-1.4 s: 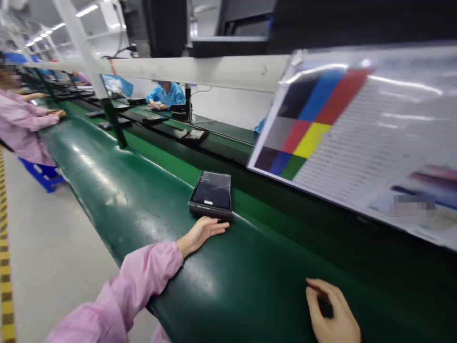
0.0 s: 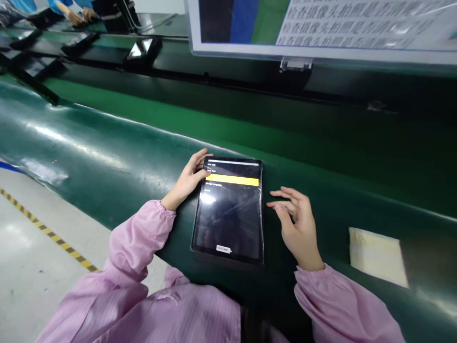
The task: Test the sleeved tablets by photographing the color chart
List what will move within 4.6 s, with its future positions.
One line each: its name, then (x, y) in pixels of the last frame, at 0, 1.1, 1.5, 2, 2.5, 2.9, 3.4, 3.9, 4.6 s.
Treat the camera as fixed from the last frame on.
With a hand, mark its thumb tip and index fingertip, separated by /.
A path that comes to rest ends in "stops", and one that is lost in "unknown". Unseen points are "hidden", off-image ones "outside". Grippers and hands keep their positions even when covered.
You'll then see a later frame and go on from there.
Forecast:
black tablet in clear sleeve: (229, 208) (237, 218) (238, 218) (237, 217) (237, 221) (234, 230) (235, 235) (233, 226) (235, 223)
left hand: (209, 172)/(208, 149) (218, 189)/(222, 158) (216, 188)/(221, 158) (215, 186)/(220, 157) (216, 187)/(219, 158) (216, 187)/(217, 161) (207, 167)/(210, 164) (208, 173)/(209, 170) (211, 171)/(215, 171)
right hand: (276, 202)/(281, 189) (277, 204)/(274, 184) (280, 202)/(273, 188) (276, 202)/(272, 188) (277, 204)/(274, 188) (273, 208)/(273, 193) (270, 209)/(271, 193) (274, 208)/(273, 191) (277, 205)/(273, 188)

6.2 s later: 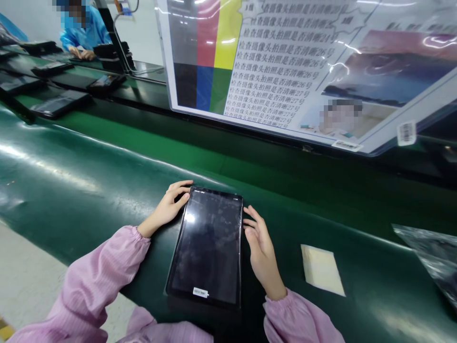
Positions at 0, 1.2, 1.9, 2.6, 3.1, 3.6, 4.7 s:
black tablet in clear sleeve: (207, 246) (208, 241) (212, 243) (311, 213) hidden hidden hidden
left hand: (189, 194)/(193, 193) (184, 194)/(189, 190) (184, 195)/(194, 188) (206, 274)/(132, 221) (218, 299)/(142, 233) (220, 282)/(136, 231) (222, 289)/(137, 241)
right hand: (248, 225)/(248, 207) (225, 241)/(228, 217) (220, 240)/(230, 220) (307, 282)/(376, 199) unknown

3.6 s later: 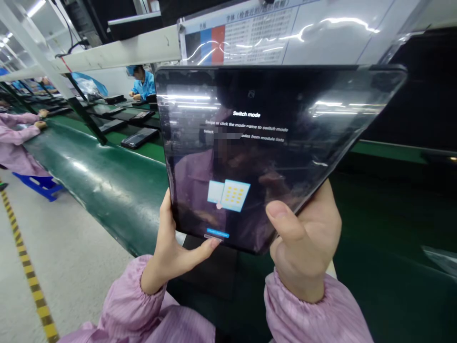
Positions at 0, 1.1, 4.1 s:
black tablet in clear sleeve: (246, 152) (253, 153) (218, 231)
pale yellow and white foam block: (332, 271) hidden (264, 240)
left hand: (216, 235)/(172, 185) (217, 241)/(173, 186) outside
right hand: (267, 194)/(281, 166) (277, 190)/(282, 158) (257, 255)/(273, 236)

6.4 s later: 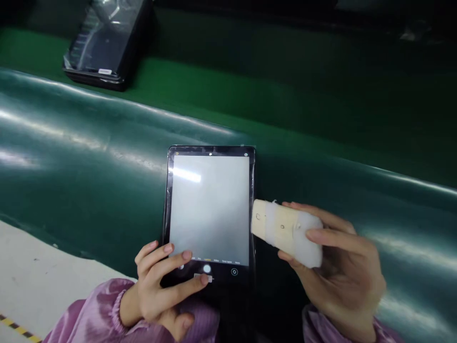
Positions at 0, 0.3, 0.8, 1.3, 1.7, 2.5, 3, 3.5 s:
black tablet in clear sleeve: (210, 215) (210, 218) (210, 227) (210, 229) (211, 214) (213, 203) (216, 202) (212, 211)
pale yellow and white foam block: (287, 232) (279, 222) (335, 229) (345, 229) stops
left hand: (189, 315)/(198, 273) (190, 311)/(202, 279) (186, 317)/(198, 289) (182, 306)/(194, 280) (157, 248)/(158, 201) unknown
right hand: (281, 242)/(306, 235) (274, 243)/(299, 235) (329, 237)/(347, 215) (285, 204)/(288, 172) (247, 181)/(255, 152) (206, 197)/(244, 151) (232, 211)/(255, 163) (254, 216)/(256, 191)

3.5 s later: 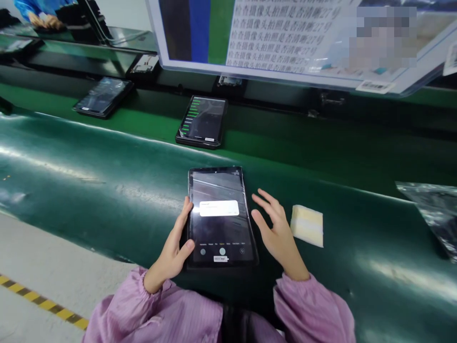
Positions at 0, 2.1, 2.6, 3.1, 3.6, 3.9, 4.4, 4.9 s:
black tablet in clear sleeve: (221, 215) (363, 148) (363, 148) (363, 148) (363, 148) (363, 148) (363, 148) hidden
black tablet in clear sleeve: (203, 120) (239, 124) (230, 191) (199, 214) (193, 208) (191, 206) (208, 210) (210, 210)
black tablet tray: (221, 225) (361, 154) (361, 154) (361, 154) (361, 154) (361, 154) (361, 154) hidden
black tablet tray: (204, 126) (240, 135) (236, 196) (219, 224) stops
left hand: (192, 238)/(189, 205) (224, 147)/(220, 137) (188, 162)/(199, 156) (197, 175)/(203, 157) (191, 181)/(205, 160) (195, 184)/(207, 161) (194, 183)/(206, 162) (199, 187)/(209, 163)
right hand: (250, 209)/(249, 196) (256, 116)/(259, 116) (272, 190)/(265, 182) (228, 255)/(219, 245) (210, 255)/(201, 242) (211, 258)/(203, 247) (240, 212)/(233, 203) (254, 185)/(250, 174)

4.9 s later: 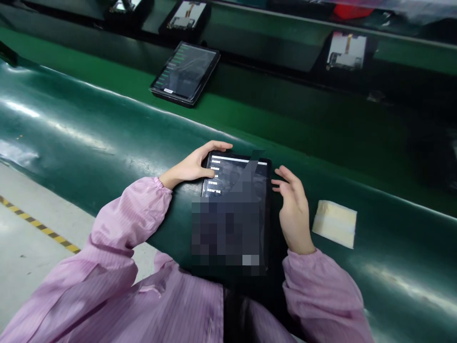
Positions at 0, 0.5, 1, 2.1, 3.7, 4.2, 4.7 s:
black tablet in clear sleeve: (233, 212) (233, 211) (235, 208) (236, 219) (242, 183) (235, 215) (235, 215)
left hand: (215, 174)/(231, 148) (210, 173)/(232, 149) (210, 173)/(233, 149) (213, 146)/(211, 154) (213, 140)/(213, 147) (209, 134)/(207, 150) (207, 135)/(203, 152)
right hand: (282, 181)/(278, 167) (281, 178)/(271, 168) (278, 181)/(270, 173) (282, 182)/(274, 173) unknown

